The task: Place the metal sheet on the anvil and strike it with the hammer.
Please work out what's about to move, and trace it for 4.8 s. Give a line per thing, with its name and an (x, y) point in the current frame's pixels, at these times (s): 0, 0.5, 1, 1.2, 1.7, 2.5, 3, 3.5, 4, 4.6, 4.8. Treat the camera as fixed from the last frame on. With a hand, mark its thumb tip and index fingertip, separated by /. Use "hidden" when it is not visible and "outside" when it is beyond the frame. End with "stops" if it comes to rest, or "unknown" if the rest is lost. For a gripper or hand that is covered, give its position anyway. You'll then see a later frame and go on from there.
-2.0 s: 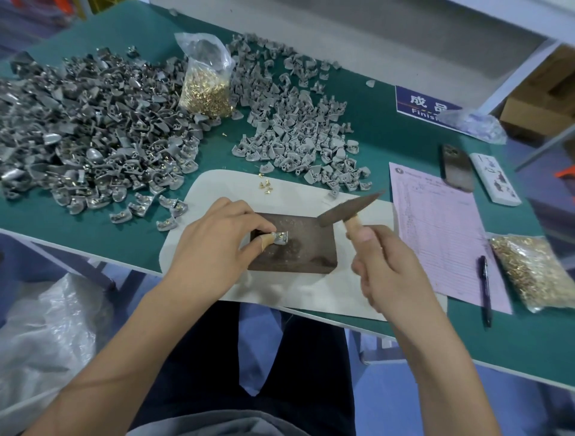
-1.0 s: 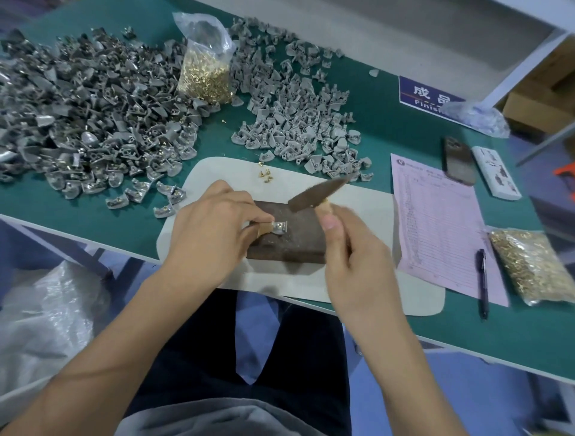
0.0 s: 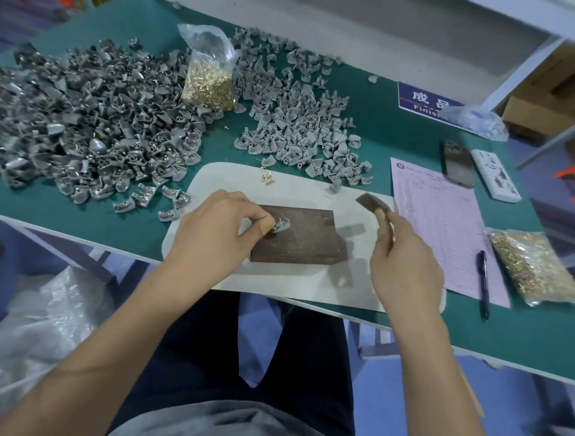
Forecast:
wooden-handled hammer: (415, 279) (392, 278) stops
small curved gray metal piece: (281, 225) (256, 215) (151, 220) (151, 212) (176, 212) (174, 195) stops
left hand: (270, 217)/(271, 226) (241, 208)/(245, 217) (121, 215)/(130, 222) (123, 210)/(135, 209) (144, 210)/(149, 207) (260, 167)/(265, 162) (270, 164)/(270, 164) (261, 163)/(263, 165) (283, 157)/(283, 160) (337, 175)/(335, 172) (335, 180)/(348, 180)
right hand: (387, 222)/(383, 218) (274, 201)/(267, 196) (144, 217)/(138, 215) (146, 210)/(138, 212) (171, 186)/(167, 192) (319, 191)/(312, 193) (287, 175)/(283, 178) (287, 178)/(282, 179) (281, 169)/(287, 162) (382, 201)/(378, 207) (379, 202)/(375, 208)

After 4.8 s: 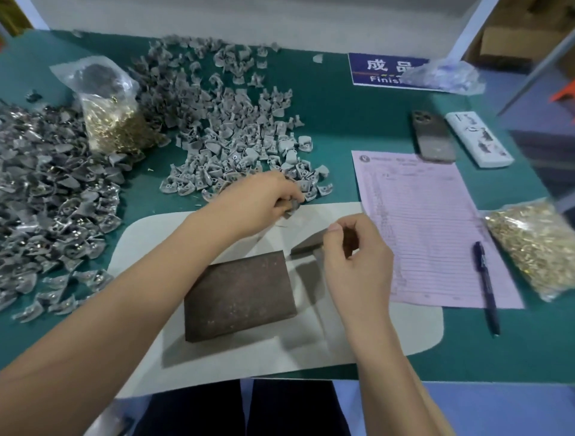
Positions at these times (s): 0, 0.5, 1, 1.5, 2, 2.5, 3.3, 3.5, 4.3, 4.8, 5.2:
wooden-handled hammer: (386, 328) (386, 328) (386, 328) (386, 328) (386, 328) (386, 328) (313, 358) (327, 362) (323, 353) (331, 353) (328, 347)
small curved gray metal piece: (292, 206) (264, 257) (229, 287) stops
left hand: (286, 203)/(303, 197) (255, 260)/(252, 259) (221, 296)/(222, 289) (217, 295)/(219, 287) (219, 292)/(223, 287) (221, 291)/(222, 292) (220, 290)/(222, 287) (219, 288)/(222, 284) stops
right hand: (335, 229)/(332, 236) (303, 242)/(302, 263) (239, 292)/(236, 292) (235, 289)/(230, 292) (237, 289)/(231, 300) (284, 251)/(285, 253) (266, 299)/(256, 270) (273, 291)/(266, 259) (276, 291)/(268, 261) (284, 287)/(279, 256) (284, 288)/(275, 257)

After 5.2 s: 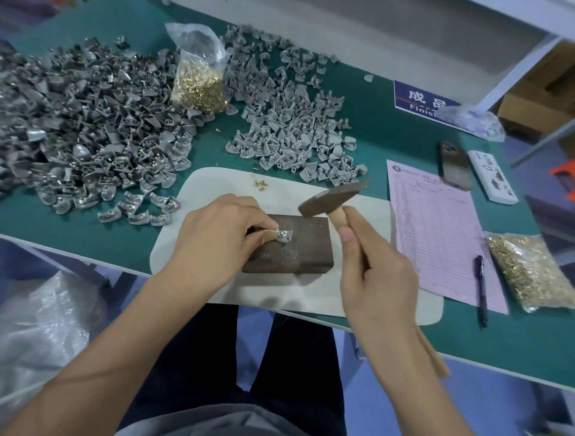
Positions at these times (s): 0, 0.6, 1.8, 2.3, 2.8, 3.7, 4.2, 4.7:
wooden-handled hammer: (377, 274) (389, 281) (382, 288) stops
small curved gray metal piece: (283, 236) (282, 237) (154, 228) hidden hidden hidden hidden (158, 227)
small curved gray metal piece: hidden hidden hidden hidden (260, 152) (229, 178) (233, 191) (278, 226)
left hand: (277, 229)/(278, 227) (277, 229)/(278, 227) (118, 255)/(117, 245) (222, 211)/(222, 215) (256, 155)/(263, 146) (218, 180)/(220, 174) (223, 194)/(227, 187) (266, 229)/(269, 222)
right hand: (345, 231)/(337, 210) (361, 230)/(354, 210) (158, 220)/(161, 221) (281, 196)/(277, 198) (295, 198)/(286, 197) (267, 180)/(254, 176) (252, 170)/(251, 173) (293, 197)/(287, 190)

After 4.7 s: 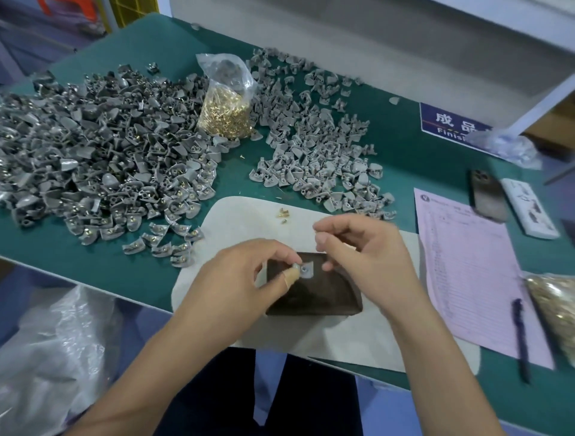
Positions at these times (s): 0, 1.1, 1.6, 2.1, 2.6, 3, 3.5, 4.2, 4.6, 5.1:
wooden-handled hammer: (422, 328) (422, 328) (422, 328) (422, 328) (422, 328) (426, 344) (418, 353) (406, 365) (449, 366) (458, 362)
small curved gray metal piece: (305, 270) (310, 289) (310, 289) (308, 288) (311, 289) stops
left hand: (293, 272)/(296, 265) (310, 284)/(308, 278) stops
right hand: (321, 238)/(316, 230) (317, 283)/(314, 285) (317, 285)/(313, 288) (314, 285)/(312, 288) (314, 285)/(308, 288) (387, 287)/(388, 284) (377, 298)/(359, 286) (361, 304)/(350, 287) (385, 294)/(375, 275) (411, 296)/(412, 263)

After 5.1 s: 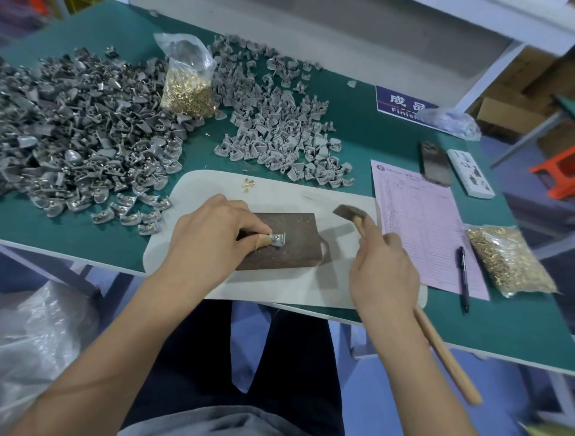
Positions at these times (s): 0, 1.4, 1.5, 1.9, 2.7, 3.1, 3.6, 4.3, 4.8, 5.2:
wooden-handled hammer: (404, 292) (382, 287) stops
small curved gray metal piece: (277, 240) (150, 197) hidden hidden hidden hidden hidden hidden hidden hidden
small curved gray metal piece: hidden hidden hidden hidden hidden hidden hidden hidden (300, 171) (288, 230)
left hand: (273, 235)/(270, 234) (158, 222)/(165, 216) (186, 211)/(193, 208) (242, 181)/(245, 172) (259, 187)/(255, 185) (267, 181)/(257, 180) (276, 186)/(272, 188) (309, 184)/(307, 189) (300, 171)/(303, 167) (285, 235)/(289, 228)
right hand: (365, 245)/(366, 217) (179, 197)/(185, 192) (230, 185)/(232, 188) (284, 193)/(281, 200) (283, 192)/(281, 199) (285, 192)/(282, 201) (294, 192)/(291, 187) (322, 190)/(319, 190) (345, 200)/(343, 213) (348, 206)/(336, 228)

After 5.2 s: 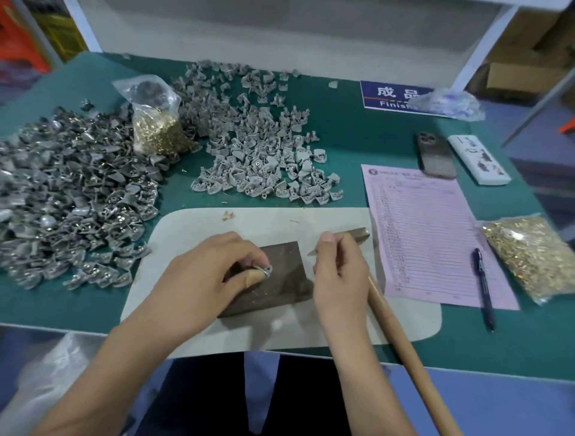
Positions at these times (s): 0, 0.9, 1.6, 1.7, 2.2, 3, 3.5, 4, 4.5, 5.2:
wooden-handled hammer: (391, 324) (391, 324) (391, 324) (391, 324) (391, 324) (391, 324) (391, 324) (391, 324) (396, 316) (343, 323)
small curved gray metal piece: (265, 270) (241, 267) (245, 277) (240, 276) (241, 276) (241, 277) (242, 279) (247, 279) stops
left hand: (263, 275)/(266, 267) (260, 274)/(256, 263) (239, 288)/(240, 261) (237, 283)/(241, 266) (240, 280)/(239, 273) (239, 280)/(240, 270) (239, 278)/(240, 270) (240, 278)/(239, 272) (240, 277)/(239, 275) (242, 281)/(239, 273)
right hand: (328, 232)/(320, 257) (288, 252)/(282, 256) (264, 264)/(261, 266) (249, 270)/(247, 271) (243, 268)/(245, 276) (245, 273)/(244, 274) (252, 276)/(242, 273) (256, 266)/(255, 266) (358, 248)/(367, 259) (278, 262)/(277, 250)

